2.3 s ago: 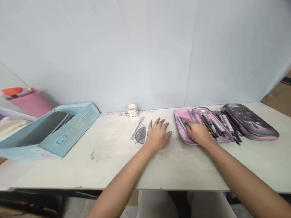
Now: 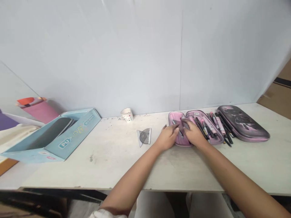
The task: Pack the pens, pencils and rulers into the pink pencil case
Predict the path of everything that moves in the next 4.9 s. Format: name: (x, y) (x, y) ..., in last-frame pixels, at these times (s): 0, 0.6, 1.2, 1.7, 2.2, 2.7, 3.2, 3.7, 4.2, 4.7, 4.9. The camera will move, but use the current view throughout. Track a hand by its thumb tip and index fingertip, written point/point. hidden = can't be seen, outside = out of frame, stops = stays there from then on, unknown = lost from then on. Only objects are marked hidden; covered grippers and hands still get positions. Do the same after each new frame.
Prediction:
pink and black pencil case with embossed lid: (196, 127) (196, 127) (196, 127) (196, 127) (196, 127) (196, 127) (196, 127) (191, 127) (173, 139) (175, 129) (176, 130)
grey transparent protractor: (144, 137) (146, 137) (158, 123) (182, 126) (179, 128) (177, 135) hidden hidden hidden hidden hidden
clear triangular set square: (143, 136) (143, 136) (143, 136) (143, 136) (143, 136) (142, 138) (154, 124) (179, 130) hidden hidden hidden
left hand: (178, 128)/(180, 124) (139, 122)/(144, 125) (154, 127)/(155, 118) (187, 131)/(187, 124) (180, 130)/(181, 123) (128, 126)/(134, 126) (142, 129)/(149, 129) (170, 135)/(175, 130) (165, 160)/(168, 151) (182, 142)/(182, 119) (184, 135)/(180, 120)
right hand: (184, 127)/(181, 119) (143, 144)/(147, 138) (162, 128)/(162, 126) (187, 129)/(187, 126) (182, 133)/(181, 130) (142, 142)/(147, 137) (159, 130)/(158, 122) (194, 126)/(196, 123) (196, 129)/(196, 128) (193, 116)/(186, 119) (194, 115)/(185, 118)

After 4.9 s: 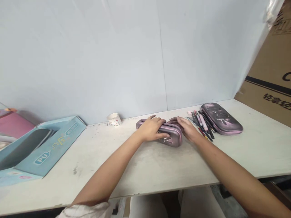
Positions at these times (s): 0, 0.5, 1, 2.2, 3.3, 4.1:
pink and black pencil case with embossed lid: (163, 133) (151, 127) (149, 128) (154, 137) (151, 138) (179, 126)
left hand: (170, 137)/(166, 122) (153, 118)/(148, 119) (149, 117)/(145, 119) (167, 129)/(160, 128) (126, 131)/(129, 130) (179, 97)/(181, 95)
right hand: (177, 117)/(171, 120) (163, 137)/(164, 134) (164, 133)/(164, 134) (162, 123)/(160, 131) (163, 130)/(165, 129) (179, 113)/(185, 108)

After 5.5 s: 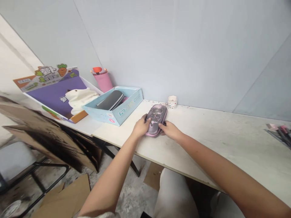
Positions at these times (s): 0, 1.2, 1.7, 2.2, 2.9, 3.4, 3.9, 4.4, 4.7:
pink and black pencil case with embossed lid: (156, 120) (155, 114) stops
pink and black pencil case with embossed lid: hidden outside outside (245, 120) (245, 100) (230, 103) (242, 108) (241, 109) (248, 110)
bunch of loose pens and pencils: (281, 134) (279, 130) (249, 122) (221, 119) (263, 128) stops
left hand: (151, 118)/(147, 114) outside (278, 148)/(261, 122) (240, 141)/(228, 118) (235, 114)/(225, 105) (219, 114)/(220, 104) (226, 117)/(232, 108) (220, 114)/(225, 106) (228, 114)/(227, 106)
right hand: (157, 124)/(158, 125) outside (290, 131)/(288, 124) (247, 124)/(246, 118) (243, 125)/(251, 113) (255, 124)/(263, 121) (259, 125)/(259, 122) (278, 120)/(274, 121) (281, 116)/(277, 118)

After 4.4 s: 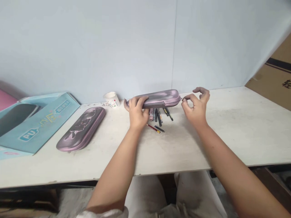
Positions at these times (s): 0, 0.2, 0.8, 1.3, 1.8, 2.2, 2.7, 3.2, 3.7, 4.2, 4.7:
pink and black pencil case with embossed lid: (154, 99) (158, 99) (150, 90) (145, 91) (154, 96) (147, 100) (153, 99) (177, 94) (212, 103) (215, 106) (212, 109)
thick pale pink pen: (151, 114) (151, 114) (151, 114) (151, 114) (151, 114) (151, 114) (151, 114) (151, 114) (151, 114) (151, 114) (157, 113)
left hand: (148, 107)/(149, 98) (152, 105)/(149, 98) (152, 101)/(149, 99) (149, 99)/(150, 100) (152, 101)/(152, 102) (150, 99)/(148, 100) (156, 102)/(149, 99) (183, 100)/(171, 92) (195, 104)/(192, 99) (211, 127)/(201, 114) (158, 113)/(156, 108)
right hand: (185, 101)/(184, 102) (187, 97)/(186, 99) (182, 102)/(181, 103) (174, 108)/(173, 110) (186, 95)/(180, 98) (168, 111)/(170, 106) (174, 107)/(174, 104) (195, 106)/(197, 98) (243, 102)/(239, 101) (215, 116)/(212, 110) (213, 115)/(211, 107)

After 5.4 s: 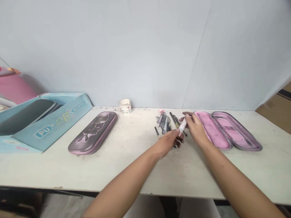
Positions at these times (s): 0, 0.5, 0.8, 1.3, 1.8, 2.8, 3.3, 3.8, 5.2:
thick pale pink pen: (182, 126) (184, 128) (184, 133) (178, 140) (178, 134) (149, 125) (158, 129) hidden (172, 129)
slim black pen: hidden hidden hidden hidden hidden (172, 132) (174, 132) (173, 125) (183, 128)
left hand: (181, 129)/(182, 140) (186, 133)/(186, 141) (185, 134)/(189, 143) (180, 128)/(183, 138) (179, 124)/(181, 134) (144, 112)/(150, 118) (159, 117)/(163, 121) (165, 124)/(166, 121) (177, 130)/(178, 129)
right hand: (186, 116)/(182, 114) (192, 117)/(186, 115) (184, 121)/(180, 123) (182, 129)/(177, 127) (188, 125)/(183, 121) (173, 141)/(173, 139) (178, 134)/(179, 135) (181, 132)/(181, 130) (183, 130)/(180, 127)

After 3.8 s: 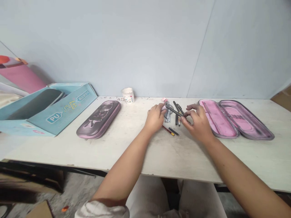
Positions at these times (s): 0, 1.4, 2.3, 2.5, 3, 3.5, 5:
thick pale pink pen: hidden (174, 117) (181, 116) (179, 117) (158, 114) (158, 117) (232, 103)
slim black pen: (175, 111) (185, 115) (189, 113) (182, 112) hidden hidden hidden
left hand: (166, 111)/(168, 108) (179, 116)/(180, 115) (184, 119)/(181, 115) (183, 119)/(177, 113) (154, 102)/(160, 108) (153, 104)/(160, 108) unknown
right hand: (183, 118)/(183, 116) (185, 117)/(182, 115) (185, 114)/(183, 111) (185, 114)/(179, 115) (184, 113)/(171, 116) (178, 118)/(166, 125) (234, 115)/(234, 116)

